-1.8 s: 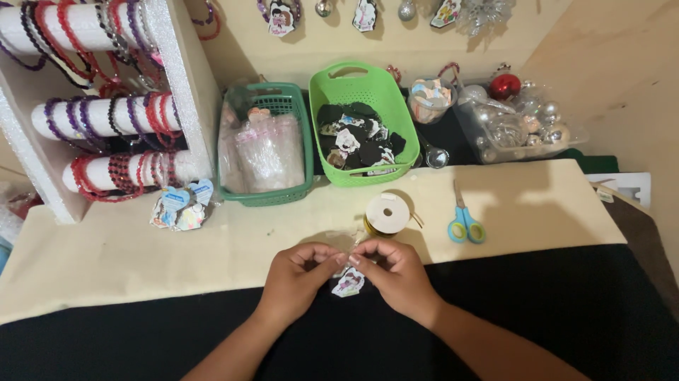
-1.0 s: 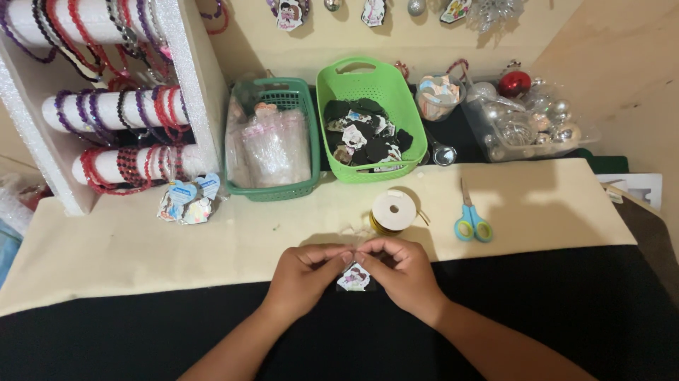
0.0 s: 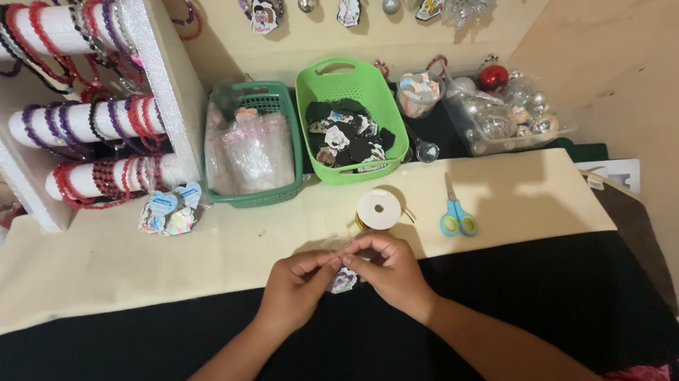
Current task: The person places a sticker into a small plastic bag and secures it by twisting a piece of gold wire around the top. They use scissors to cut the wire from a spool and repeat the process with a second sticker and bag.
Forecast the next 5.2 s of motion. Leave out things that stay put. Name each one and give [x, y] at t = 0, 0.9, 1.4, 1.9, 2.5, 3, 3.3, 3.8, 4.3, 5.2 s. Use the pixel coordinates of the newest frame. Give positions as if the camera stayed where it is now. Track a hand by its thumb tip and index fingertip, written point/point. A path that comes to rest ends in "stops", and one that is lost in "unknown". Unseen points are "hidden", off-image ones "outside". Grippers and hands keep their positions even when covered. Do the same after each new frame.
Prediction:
small clear plastic bag with cartoon sticker: [344, 278] [337, 287] [335, 291] [335, 287] [343, 287] [342, 283] [335, 280] [333, 279] [325, 277] [315, 279]
white spool of gold wire: [379, 211] [379, 211] [379, 211] [379, 211] [379, 211] [379, 211] [379, 211] [390, 212] [395, 208] [395, 208]
blue and green scissors: [456, 211] [456, 211] [456, 211] [456, 211] [456, 211] [456, 211] [456, 211] [456, 211] [451, 212] [462, 190]
left hand: [335, 266]/[341, 259] [335, 265]/[341, 265] [336, 268]/[339, 269] [334, 264]/[338, 270] [344, 271]/[342, 272] [339, 269]/[338, 259] [333, 263]/[335, 260] [332, 260]/[333, 262] [323, 257]/[323, 255] [311, 255]/[315, 255]
right hand: [349, 259]/[349, 255] [362, 252]/[360, 244] [391, 216]/[387, 214] [398, 207]/[394, 201] [386, 243]/[384, 251] [363, 247]/[358, 252] [368, 250]/[380, 260] [383, 232]/[393, 211] [450, 200]/[470, 207] [468, 209]/[477, 194]

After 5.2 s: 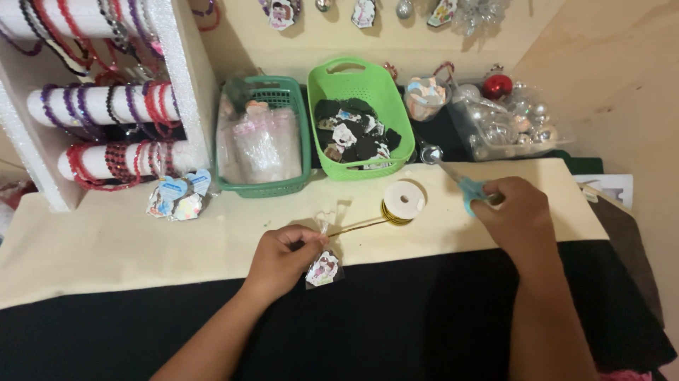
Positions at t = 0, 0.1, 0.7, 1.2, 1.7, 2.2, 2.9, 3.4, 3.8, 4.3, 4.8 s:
blue and green scissors: [470, 188] [447, 202] [376, 258] [374, 258] [372, 258] [372, 256] [372, 257] [372, 258] [372, 259] [462, 174] [459, 207]
right hand: [475, 207]/[484, 193] [449, 213]/[458, 201] [375, 264]/[392, 299] [370, 264]/[390, 295] [369, 270]/[390, 299] [368, 270]/[390, 299] [366, 270]/[390, 299] [366, 270]/[388, 298] [366, 272]/[389, 296] [451, 191]/[467, 192] [460, 188]/[464, 187]

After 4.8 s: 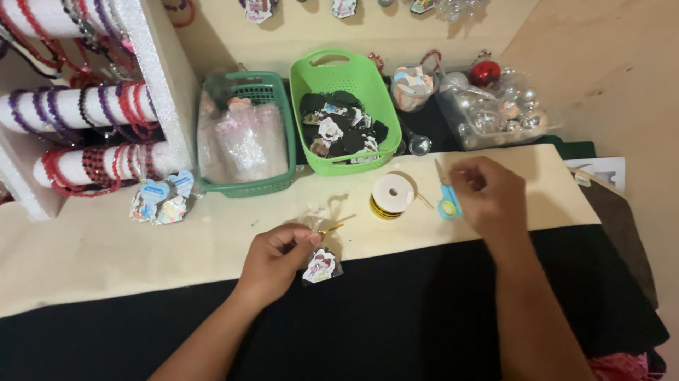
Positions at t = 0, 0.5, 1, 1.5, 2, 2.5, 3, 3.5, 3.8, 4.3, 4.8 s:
small clear plastic bag with cartoon sticker: [320, 264] [340, 276] [325, 270] [328, 277] [331, 274] [333, 273] [335, 274] [338, 276] [346, 274] [350, 276] [341, 278]
short piece of gold wire: [330, 229] [345, 260] [333, 247] [336, 250] [337, 252] [341, 251] [337, 248] [347, 248] [353, 244] [355, 244] [351, 253]
left hand: [314, 240]/[318, 244] [327, 276]/[333, 263] [319, 256]/[323, 250] [325, 259]/[329, 248] [327, 257]/[331, 249] [332, 255]/[326, 259] [327, 253]/[327, 255] [325, 255]/[328, 255] [326, 259]/[331, 251] stops
right hand: [449, 180]/[453, 179] [355, 256]/[353, 272] [351, 250]/[347, 243] [345, 252]/[343, 249] [342, 254]/[337, 254] [341, 253]/[338, 249] [338, 253]/[336, 250] [338, 256]/[338, 250] [344, 251]/[345, 245] [344, 251]/[346, 247] [338, 258]/[343, 254]

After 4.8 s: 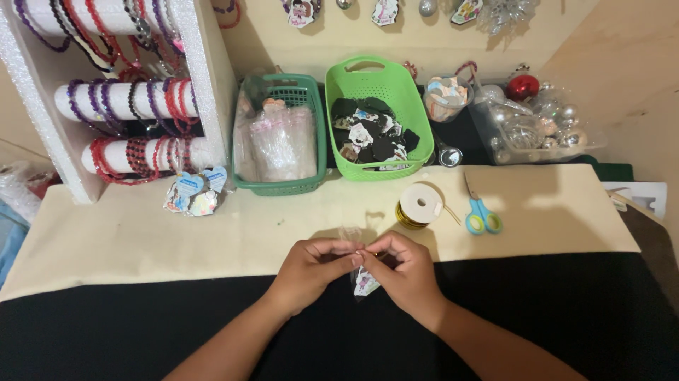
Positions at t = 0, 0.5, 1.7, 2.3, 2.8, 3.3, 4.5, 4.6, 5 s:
small clear plastic bag with cartoon sticker: [365, 278] [350, 275] [349, 296] [347, 304] [341, 301] [335, 264] stops
short piece of gold wire: [377, 254] hidden [371, 276] [366, 282] [362, 279] [348, 249] [345, 236] stops
left hand: [356, 260]/[359, 251] [348, 252]/[344, 219] [357, 277]/[356, 240] [355, 285]/[359, 255] [350, 278]/[352, 271] [337, 252]/[336, 248] [334, 238]/[336, 239] stops
right hand: [363, 258]/[369, 255] [359, 259]/[358, 252] [370, 255]/[372, 255] [368, 253]/[368, 252] [361, 259]/[366, 259] [374, 220]/[375, 202] [331, 156]/[339, 155] [311, 167]/[315, 163] [309, 155]/[300, 163]

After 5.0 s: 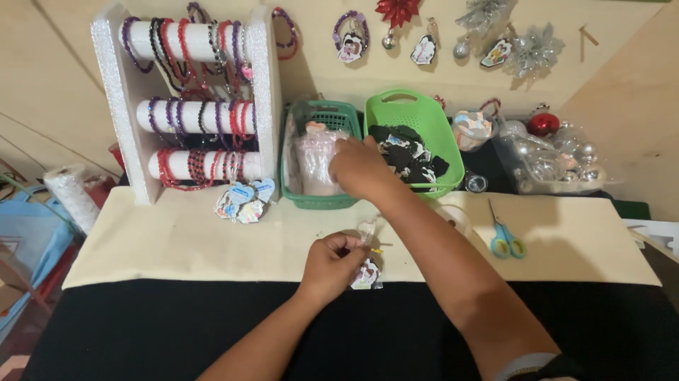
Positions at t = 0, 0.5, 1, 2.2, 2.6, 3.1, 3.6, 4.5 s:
small clear plastic bag with cartoon sticker: [367, 272] [370, 265] [373, 261] stops
clear plastic cup of paper tags: [472, 130] [472, 130] [477, 126] [498, 191] [491, 202] stops
right hand: [348, 174]/[339, 180] [407, 183]/[395, 181] [502, 137]/[499, 133] [506, 217]/[513, 206] [497, 230]/[498, 220] [493, 188]/[491, 181] [489, 186]/[488, 186] [520, 176]/[521, 176]

